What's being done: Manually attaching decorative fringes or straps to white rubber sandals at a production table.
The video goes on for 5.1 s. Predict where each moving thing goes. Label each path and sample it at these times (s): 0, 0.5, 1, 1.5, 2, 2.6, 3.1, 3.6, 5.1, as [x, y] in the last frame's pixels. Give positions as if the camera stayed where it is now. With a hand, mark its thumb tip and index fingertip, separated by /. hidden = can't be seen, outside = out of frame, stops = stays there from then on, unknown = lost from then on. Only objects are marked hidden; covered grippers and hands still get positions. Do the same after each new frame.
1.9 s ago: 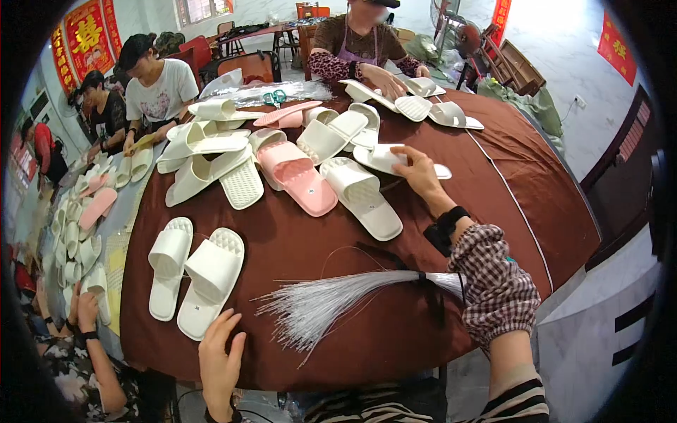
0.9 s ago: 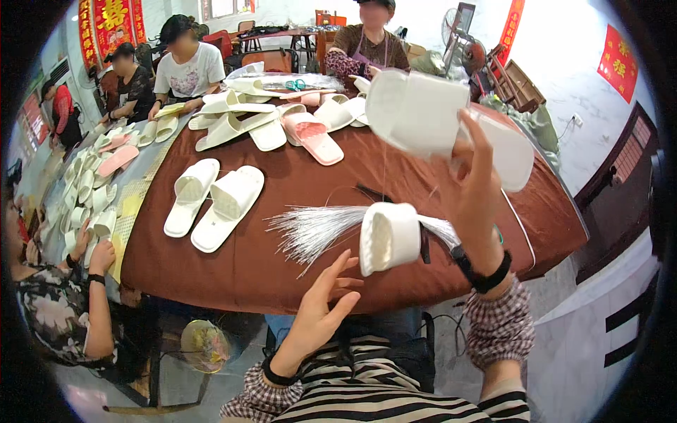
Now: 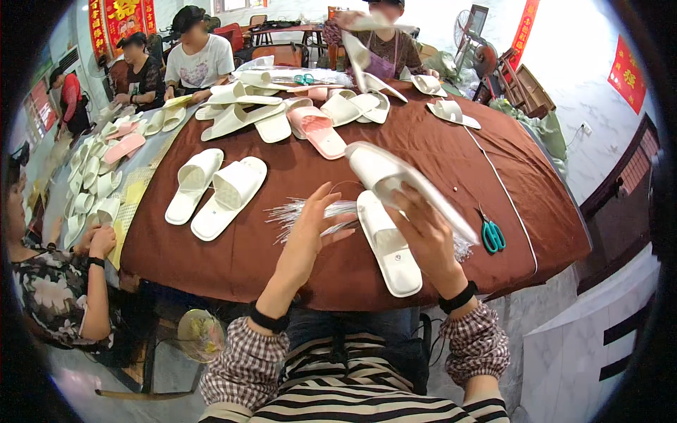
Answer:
white rubber sandal: [407, 188] [350, 234] [327, 240] [335, 238] [342, 235] stops
single thin plastic tie: hidden hidden hidden hidden hidden [477, 256] [505, 298] [523, 333] [365, 268]
left hand: [318, 200]/[330, 185] [332, 236]/[342, 223] [319, 262]/[327, 242] [325, 259]/[306, 222] [339, 263]/[336, 228] [390, 294]/[391, 266] [401, 295]/[398, 261] [409, 309]/[413, 281] [328, 307]/[322, 303]
right hand: [402, 224]/[389, 202] [381, 243]/[359, 220] [403, 271]/[405, 253] [388, 281]/[395, 261] [456, 263]/[463, 261] [494, 267]/[492, 267] [528, 322]/[527, 315] [561, 336]/[562, 326] [403, 252]/[393, 247]

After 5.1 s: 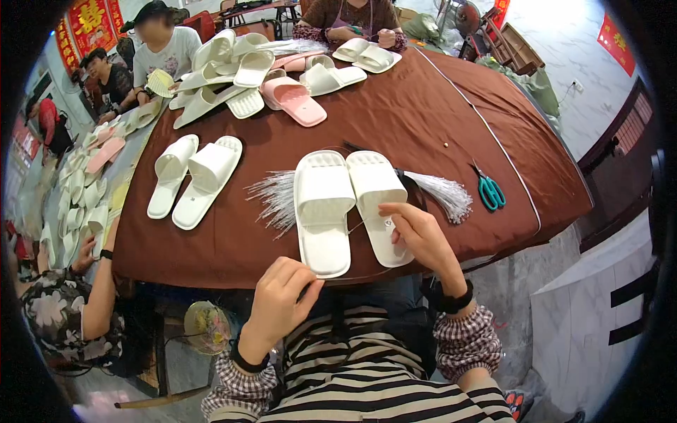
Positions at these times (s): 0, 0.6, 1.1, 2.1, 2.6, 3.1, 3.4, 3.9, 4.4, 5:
single thin plastic tie: [354, 238] [367, 190] [353, 166] [334, 166] [334, 166] [337, 160] stops
left hand: [319, 284]/[312, 281] [332, 231]/[325, 231] [334, 228]/[327, 226] [329, 224]/[324, 222] [321, 212]/[321, 202] [332, 163]/[335, 164] [333, 161]/[335, 165] [338, 164]/[337, 167] stops
right hand: [394, 216]/[384, 211] [411, 168]/[405, 163] [380, 147]/[374, 137] [344, 154]/[345, 151] [346, 151]/[347, 149] [343, 160]/[344, 150] [354, 163]/[354, 152] [350, 163]/[350, 159] [349, 163]/[350, 160] [345, 169]/[349, 166]

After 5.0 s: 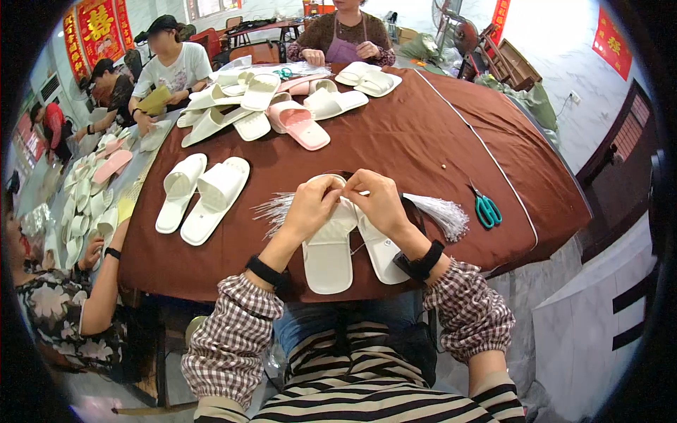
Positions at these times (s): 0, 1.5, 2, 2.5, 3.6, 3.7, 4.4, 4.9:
white rubber sandal: [329, 233] [338, 222] [331, 247] [328, 228] [178, 168] [178, 170] [193, 165] [193, 165]
white rubber sandal: [379, 235] [383, 225] [389, 235] [389, 235] [215, 178] [214, 182] [239, 177] [239, 177]
bundle of white plastic ties: [423, 206] [423, 206] [423, 206] [423, 206] [423, 206] [423, 206] [358, 208] [349, 205]
left hand: [343, 190]/[340, 189] [372, 275]/[363, 255] [377, 272]/[364, 256] [364, 281]/[357, 242] [194, 187]/[193, 173] [194, 191]/[193, 176] [308, 249]/[320, 206] [253, 233]/[255, 194]
right hand: [347, 192]/[351, 189] [370, 167]/[365, 162] [217, 258]/[189, 245] [448, 236]/[437, 225] [412, 241]/[407, 231] [412, 241]/[407, 231] [433, 223]/[422, 200] [460, 207]/[461, 192]

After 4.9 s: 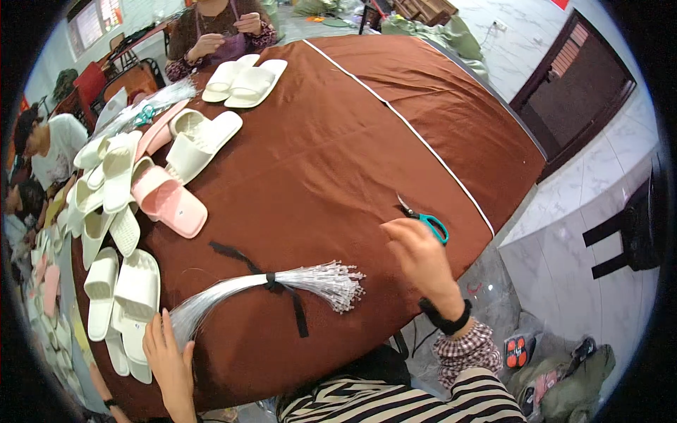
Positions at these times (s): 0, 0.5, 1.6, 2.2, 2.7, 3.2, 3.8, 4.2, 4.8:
bundle of white plastic ties: [259, 281] [252, 312] stops
teal-handled scissors: [425, 221] [363, 233] [274, 276] stops
left hand: [187, 348]/[165, 314] [208, 348]/[193, 320] [242, 365]/[226, 344] [247, 375]/[240, 353] [239, 378]/[227, 355] [234, 372]/[223, 345] [227, 370]/[218, 346] [224, 329]/[220, 305] [369, 358]/[343, 350]
right hand: [391, 249]/[388, 230] [380, 246]/[372, 225] [380, 317]/[382, 319] [386, 336]/[387, 336] [405, 370]/[404, 369] [444, 360]/[439, 358] [465, 313]/[458, 298] [466, 359]/[466, 347] [519, 262]/[511, 257]

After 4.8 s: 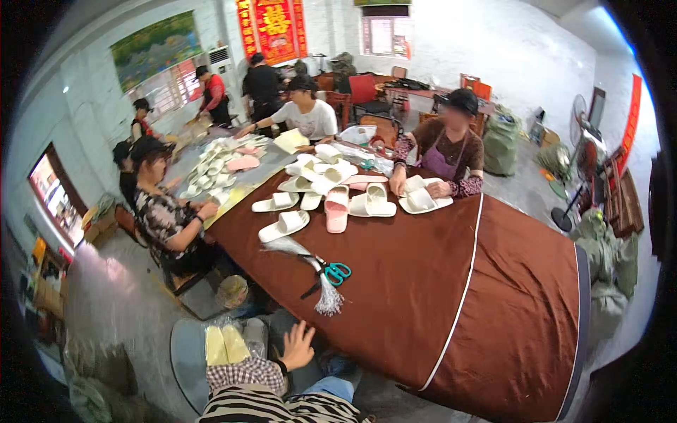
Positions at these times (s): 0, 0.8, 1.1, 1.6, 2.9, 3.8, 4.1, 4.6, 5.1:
left hand: [309, 348]/[310, 329] [384, 375]/[388, 367] [398, 368]/[398, 363] [442, 398]/[443, 391] outside outside/[539, 421] [537, 422]/[542, 412] [544, 418]/[549, 402] [542, 416]/[540, 403]
right hand: outside outside [479, 417]/[482, 411] [507, 420]/[510, 412] outside outside outside outside/[562, 422] [583, 400]/[581, 398]

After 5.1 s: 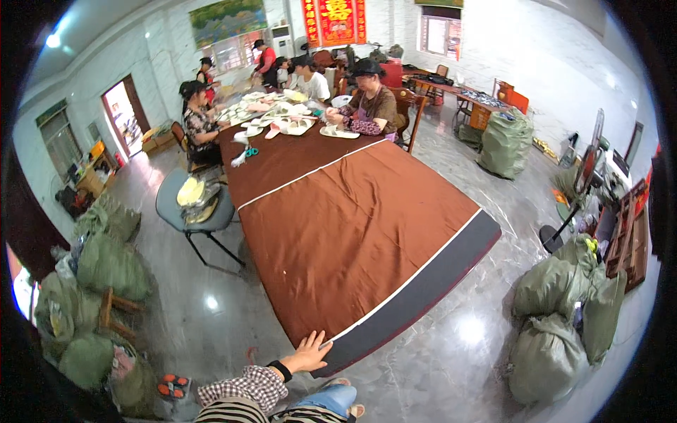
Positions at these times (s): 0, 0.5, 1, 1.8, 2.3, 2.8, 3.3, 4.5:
left hand: [325, 365]/[331, 344] [339, 362]/[334, 346] [341, 368]/[332, 352] [247, 376]/[245, 375] [200, 382]/[205, 386] [142, 281]/[144, 279] [115, 269]/[117, 274] [120, 187]/[121, 190]
right hand: outside [445, 387]/[445, 381] [442, 354]/[439, 350] [365, 393]/[360, 390] [270, 356]/[269, 356] [157, 292]/[158, 296] [139, 243]/[141, 246] [146, 163]/[149, 165]

